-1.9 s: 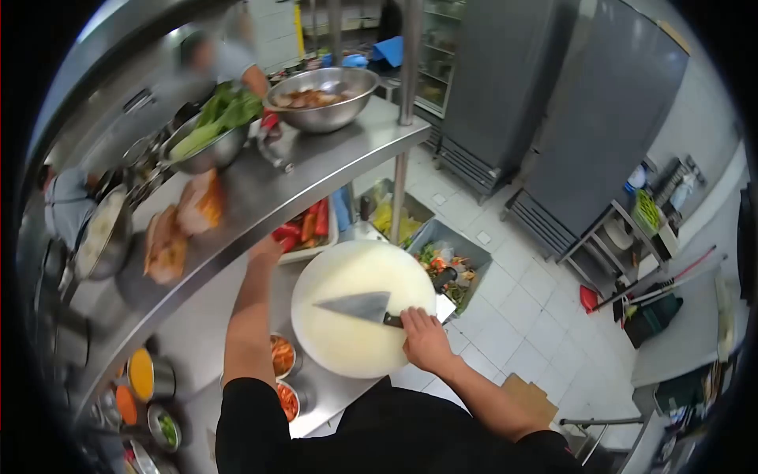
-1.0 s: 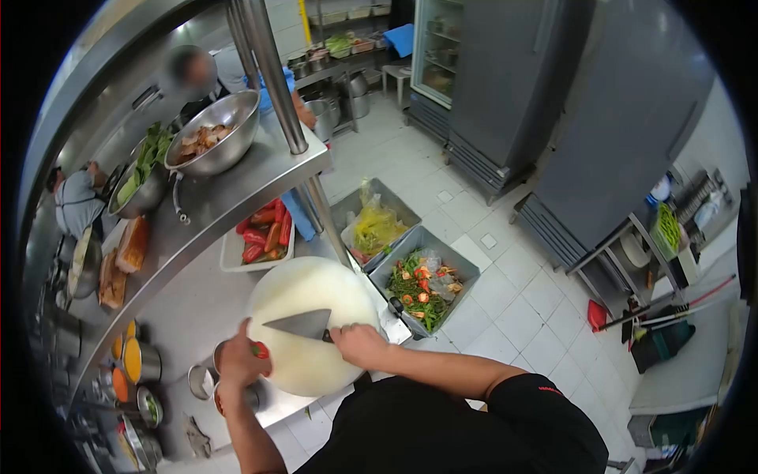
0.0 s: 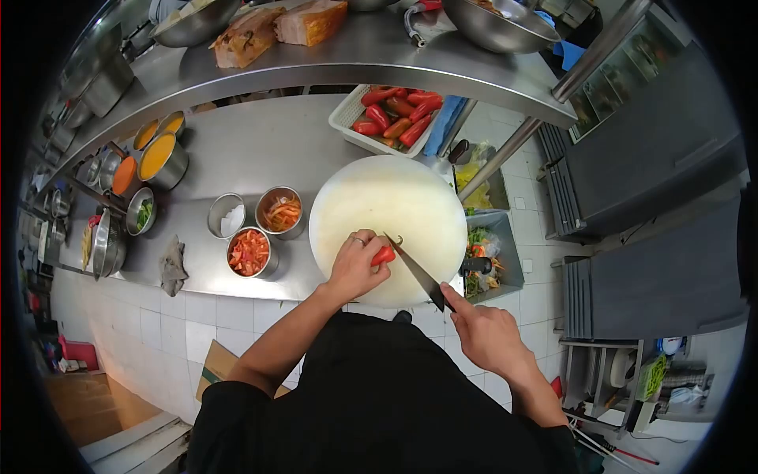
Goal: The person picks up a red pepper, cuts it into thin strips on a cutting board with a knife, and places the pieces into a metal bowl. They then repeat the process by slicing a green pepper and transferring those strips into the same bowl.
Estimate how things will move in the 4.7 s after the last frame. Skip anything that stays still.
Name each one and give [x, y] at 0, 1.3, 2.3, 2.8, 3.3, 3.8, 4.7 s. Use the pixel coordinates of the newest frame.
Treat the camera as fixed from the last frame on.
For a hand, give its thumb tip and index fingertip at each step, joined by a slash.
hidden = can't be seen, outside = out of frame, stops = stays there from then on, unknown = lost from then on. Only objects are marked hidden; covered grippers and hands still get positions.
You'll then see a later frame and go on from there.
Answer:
chef's knife with black handle: [423, 278] [395, 245] [430, 284] [414, 283] [400, 220] [404, 254] [410, 282]
red pepper: [381, 255] [380, 250] [381, 238] [381, 237] [379, 236] [376, 235] [372, 236]
left hand: [382, 264]/[385, 243] [379, 261]/[382, 242] [380, 257]/[381, 242] [381, 256]/[381, 241] [374, 258]/[373, 249] [372, 260]/[364, 251] [357, 245]/[355, 237]
right hand: [457, 319]/[448, 284] [420, 279]/[404, 245] [450, 319]/[451, 302] [432, 322]/[435, 296] [421, 248]/[421, 224] [434, 273]/[424, 252] [438, 303]/[431, 280]

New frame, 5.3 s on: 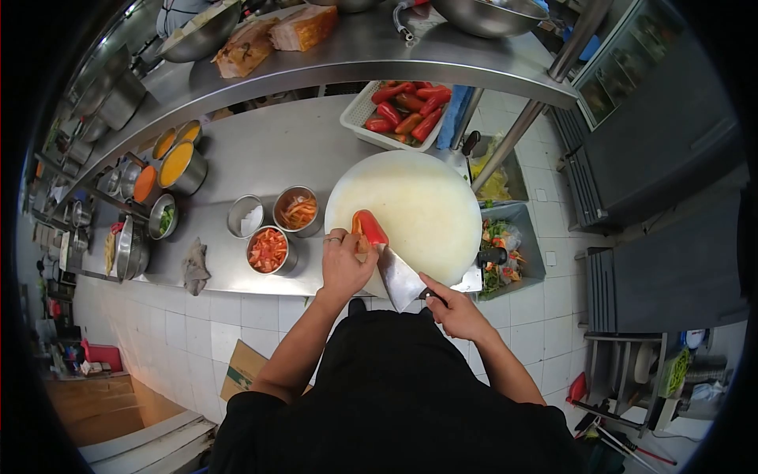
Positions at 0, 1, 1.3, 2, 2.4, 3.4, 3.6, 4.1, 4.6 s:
chef's knife with black handle: [402, 282] [411, 287] [415, 287] [447, 280] [449, 278] [445, 261] [460, 278] [441, 248] [442, 233]
red pepper: [370, 229] [384, 234] [384, 234] [403, 228] [402, 229] [404, 210] [409, 238] [393, 257] [409, 261]
pale pepper core: hidden [357, 191] [512, 216] hidden hidden hidden hidden hidden hidden
left hand: [370, 245]/[360, 237] [363, 193]/[356, 189] [452, 193]/[430, 162] [418, 220]/[389, 214] [416, 232]/[388, 213] [386, 228]/[398, 195] [384, 256]/[412, 242] [391, 245]/[399, 227] [411, 240]/[414, 237]
right hand: [429, 302]/[421, 278] [441, 307]/[433, 285] [444, 310]/[435, 287] [470, 305]/[467, 278] [473, 307]/[469, 281] [469, 292]/[470, 265] [486, 303]/[483, 277] [466, 279]/[472, 262] [465, 268]/[471, 252]

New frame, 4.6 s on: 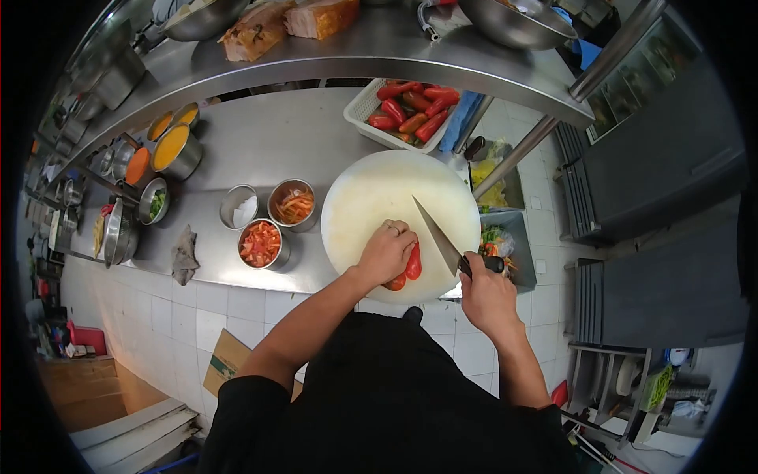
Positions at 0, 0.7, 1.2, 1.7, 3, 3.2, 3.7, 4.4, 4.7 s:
chef's knife with black handle: [443, 241] [431, 256] [430, 255] [424, 253] [421, 258] [420, 257] stops
left hand: [409, 244]/[413, 241] [408, 243]/[408, 241] [407, 245]/[406, 243] [404, 245]/[404, 243] [399, 248]/[398, 246] [398, 249]/[398, 247] [394, 253]/[395, 251] stops
right hand: [464, 277]/[471, 262] [455, 283]/[466, 276] [450, 282]/[463, 275] [447, 280]/[459, 275] [447, 284]/[460, 279] [444, 283]/[458, 279] [441, 288]/[457, 281] stops

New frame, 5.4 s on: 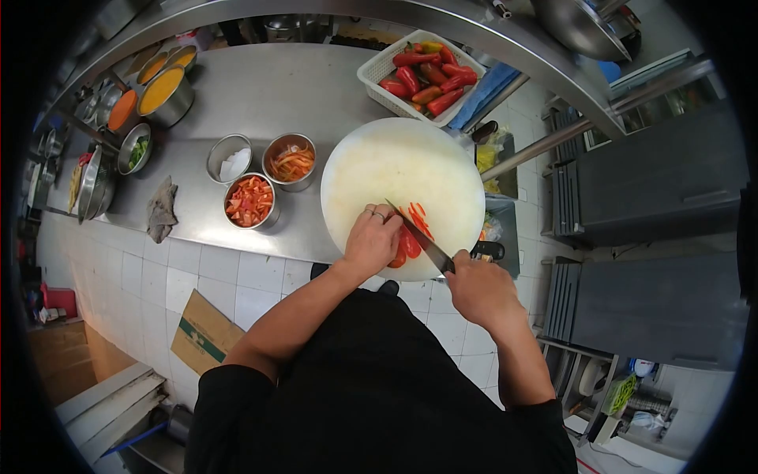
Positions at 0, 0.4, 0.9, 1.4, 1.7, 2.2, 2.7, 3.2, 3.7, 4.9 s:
chef's knife with black handle: [426, 243] [421, 238] [419, 241] [416, 239] [415, 234] [416, 243] [413, 243] [414, 248] [413, 248] [407, 240]
left hand: [395, 229]/[397, 225] [395, 229]/[395, 225] [392, 233]/[394, 227] [389, 234]/[394, 225] [388, 235]/[391, 228] [385, 234]/[388, 227] [385, 235]/[388, 229] [379, 239]/[382, 233] [379, 236]/[383, 231] [375, 241]/[382, 232]
right hand: [450, 275]/[464, 271] [445, 269]/[459, 266] [443, 275]/[456, 270] [439, 270]/[452, 266] [442, 263]/[456, 258] [442, 276]/[456, 268] [437, 273]/[451, 267] [440, 281]/[454, 274] [439, 275]/[455, 266] [436, 267]/[449, 261]

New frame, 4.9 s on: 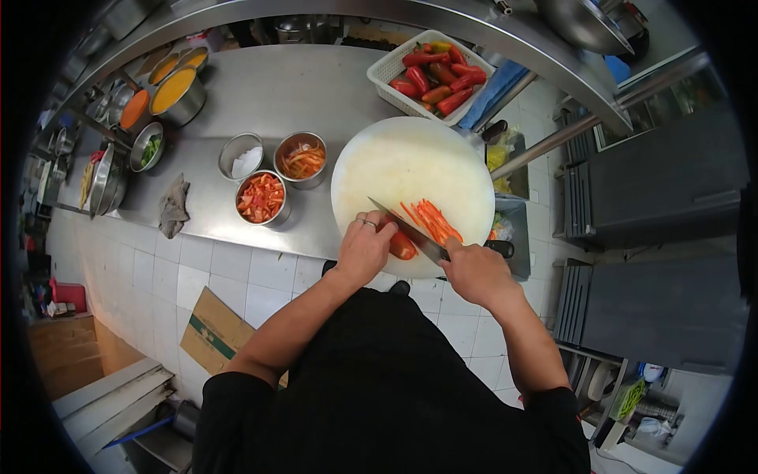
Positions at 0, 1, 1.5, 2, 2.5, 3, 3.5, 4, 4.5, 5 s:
chef's knife with black handle: [416, 237] [418, 236] [423, 241] [415, 235] [415, 239] [410, 239] [412, 239] [405, 243] [408, 238] [403, 246]
right hand: [444, 264]/[458, 258] [447, 267]/[462, 259] [455, 269]/[468, 261] [443, 260]/[456, 253] [444, 268]/[459, 260] [436, 268]/[450, 261] [441, 269]/[456, 262] [436, 273]/[448, 266] [437, 268]/[452, 260] [435, 276]/[447, 270]

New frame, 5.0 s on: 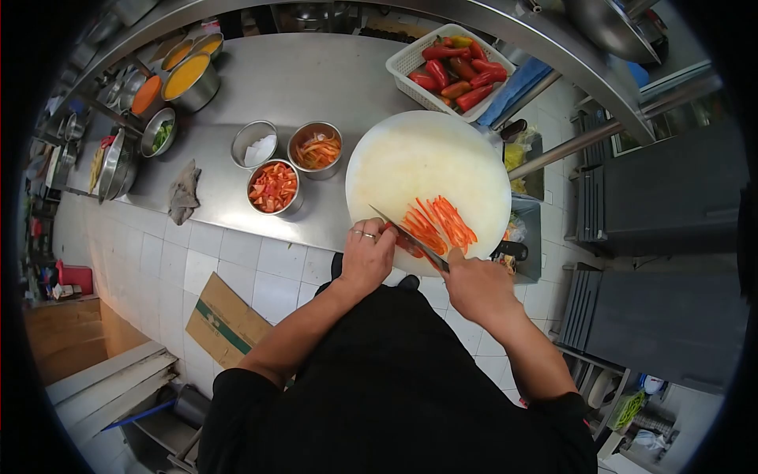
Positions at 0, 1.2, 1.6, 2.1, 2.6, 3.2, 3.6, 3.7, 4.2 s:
chef's knife with black handle: [417, 243] [413, 243] [413, 241] [402, 236] [408, 245] [423, 234] [502, 252] [494, 235] [477, 234]
left hand: [390, 240]/[394, 232] [386, 241]/[390, 234] [383, 242]/[389, 237] [384, 242]/[388, 235] [384, 242]/[388, 236] [462, 292]/[474, 244] [430, 267]/[413, 204] [436, 274]/[413, 207] [465, 245]/[447, 201]
right hand: [448, 275]/[461, 270] [442, 279]/[460, 271] [447, 276]/[461, 270] [437, 269]/[449, 263] [441, 277]/[454, 271] [473, 279]/[487, 272] [516, 299]/[530, 285] [499, 286]/[511, 266] [496, 268]/[494, 243]

